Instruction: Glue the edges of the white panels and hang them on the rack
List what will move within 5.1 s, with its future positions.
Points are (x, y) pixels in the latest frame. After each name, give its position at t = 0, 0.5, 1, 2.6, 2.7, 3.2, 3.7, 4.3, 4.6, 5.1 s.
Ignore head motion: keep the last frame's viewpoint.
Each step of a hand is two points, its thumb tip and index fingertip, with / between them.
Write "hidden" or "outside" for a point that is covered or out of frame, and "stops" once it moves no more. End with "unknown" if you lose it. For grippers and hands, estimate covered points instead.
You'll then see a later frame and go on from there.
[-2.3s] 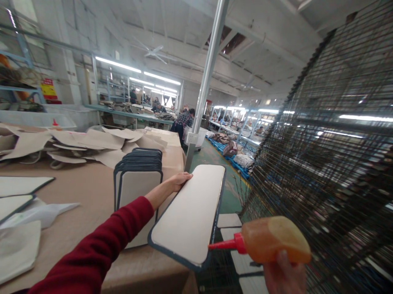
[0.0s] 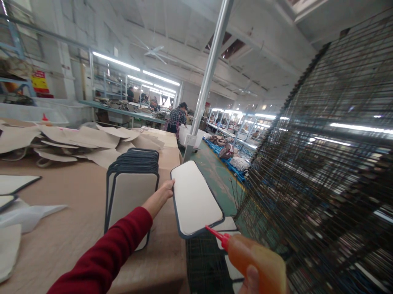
amber glue bottle with red nozzle: (254, 261) (239, 259) (221, 237) hidden (291, 255) (303, 245) (303, 250) (304, 255) (306, 258) (310, 264)
white panel with dark trim: (195, 199) (195, 195) (205, 198) (192, 209) (191, 214) (192, 225) (190, 225) (188, 222) (187, 220) (188, 216)
left hand: (176, 176)/(179, 178) (176, 174)/(178, 176) (186, 195)/(188, 191) (205, 196)/(210, 192) (204, 199)/(210, 197) (207, 208)/(216, 209) (204, 207)/(215, 207) (202, 205)/(213, 206) (201, 204)/(212, 205) (201, 202)/(212, 202)
right hand: (248, 263)/(271, 267) (233, 260)/(256, 258) (233, 240)/(225, 230) unknown

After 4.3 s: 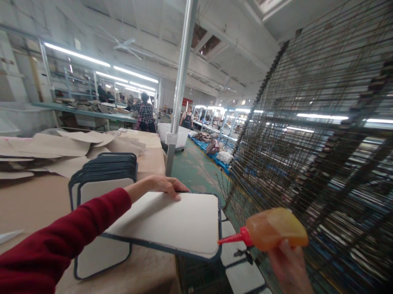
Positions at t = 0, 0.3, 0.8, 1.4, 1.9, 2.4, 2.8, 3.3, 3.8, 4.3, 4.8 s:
amber glue bottle with red nozzle: (273, 230) (274, 232) (278, 237) (292, 248) (284, 242) (276, 237) (270, 236) (265, 238) (262, 240) (261, 242) (259, 244)
white panel with dark trim: (167, 222) (167, 220) (167, 216) (171, 221) (169, 230) (170, 231) (170, 231) (172, 232) (179, 229) (187, 225) (193, 219)
left hand: (180, 202)/(193, 202) (179, 202)/(193, 201) (180, 200)/(193, 198) (185, 200)/(195, 197) (182, 205)/(193, 202) (181, 207)/(191, 201) (180, 206)/(190, 201) (184, 204)/(192, 201) (189, 199)/(196, 197) (196, 194)/(201, 193) (200, 190)/(203, 189)
right hand: (280, 233)/(282, 217) (281, 235)/(285, 219) (282, 240)/(286, 228) (276, 250)/(292, 255) (269, 243)/(283, 248) (264, 239)/(275, 242) (259, 239)/(266, 242) (256, 243)/(264, 242) (254, 247)/(261, 247) (252, 249)/(259, 244) (250, 252)/(255, 251)

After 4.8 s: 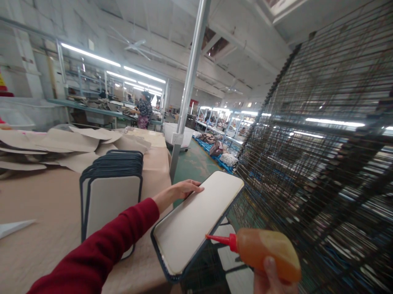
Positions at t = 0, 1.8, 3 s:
amber glue bottle with red nozzle: (265, 252) (268, 285) hidden
white panel with dark trim: (197, 220) (223, 236) (202, 234)
left hand: (205, 191)/(208, 191) (226, 212)/(235, 202) (207, 214)/(223, 206)
right hand: (256, 259)/(261, 259) (272, 291)/(283, 277) unknown

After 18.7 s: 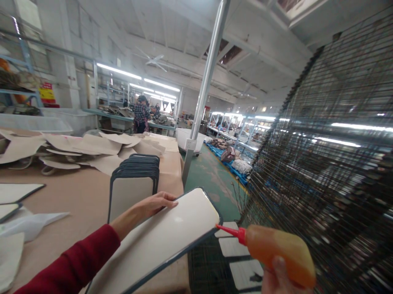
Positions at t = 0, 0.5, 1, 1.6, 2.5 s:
amber glue bottle with red nozzle: hidden hidden (270, 243) (268, 240) (259, 235)
white panel with dark trim: (158, 241) (161, 239) (168, 238) (172, 238) (178, 233)
left hand: (179, 206)/(184, 207) (182, 205)/(182, 208) (186, 201)/(184, 202) (190, 196)/(188, 197) (192, 191)/(189, 192)

